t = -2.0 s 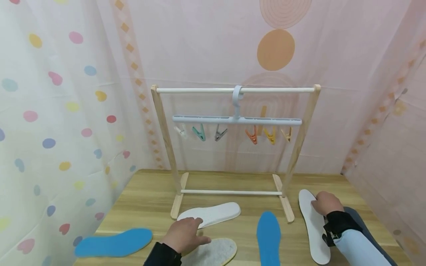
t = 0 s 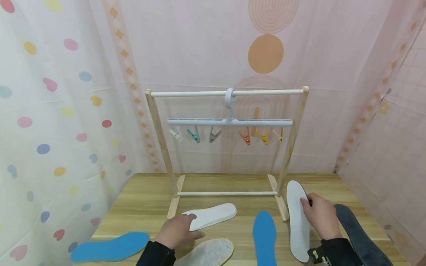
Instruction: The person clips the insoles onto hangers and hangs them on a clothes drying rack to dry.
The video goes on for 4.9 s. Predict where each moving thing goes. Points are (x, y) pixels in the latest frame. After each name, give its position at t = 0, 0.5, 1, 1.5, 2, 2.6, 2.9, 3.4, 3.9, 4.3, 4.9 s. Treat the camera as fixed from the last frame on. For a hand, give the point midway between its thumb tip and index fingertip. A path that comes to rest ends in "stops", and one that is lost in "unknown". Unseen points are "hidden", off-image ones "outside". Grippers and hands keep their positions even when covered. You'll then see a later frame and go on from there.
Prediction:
white insole with dark blue underside: (298, 220) (296, 217) (287, 212) (278, 211) (267, 209) (259, 210) (255, 209) (251, 206) (247, 206) (244, 205) (238, 202)
left hand: (190, 225) (187, 223) (187, 221) (188, 219) (187, 218) (186, 213) (183, 206) (180, 196) (175, 183) (174, 173) (170, 158)
right hand: (293, 199) (292, 198) (283, 195) (273, 195) (262, 195) (254, 196) (250, 195) (246, 192) (242, 191) (238, 189) (231, 187)

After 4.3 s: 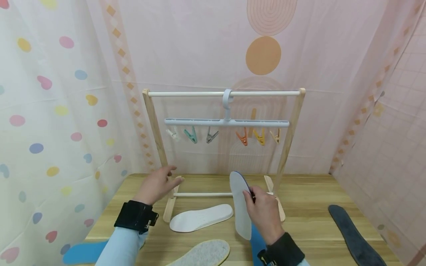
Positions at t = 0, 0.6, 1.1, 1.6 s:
white insole with dark blue underside: (241, 205) (235, 202) stops
left hand: (171, 174) (166, 158) (163, 146) (163, 137)
right hand: (235, 190) (227, 187) stops

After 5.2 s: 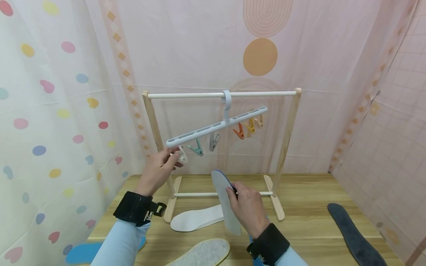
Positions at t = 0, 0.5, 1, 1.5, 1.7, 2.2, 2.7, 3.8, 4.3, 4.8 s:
white insole with dark blue underside: hidden (217, 202) (209, 201) (204, 202) (200, 202) (197, 203) (197, 203) (195, 201) (193, 198) (190, 198)

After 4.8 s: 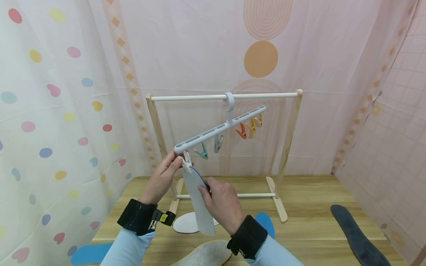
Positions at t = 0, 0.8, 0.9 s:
white insole with dark blue underside: (199, 201) (189, 187) (189, 187)

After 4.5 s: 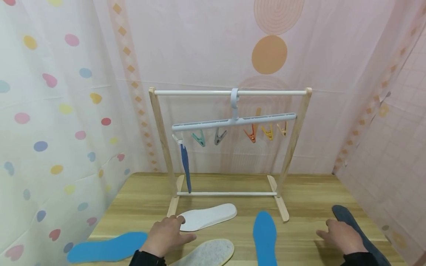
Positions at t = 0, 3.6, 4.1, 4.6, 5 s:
dark gray insole: (356, 227) hidden hidden (339, 202) (331, 196)

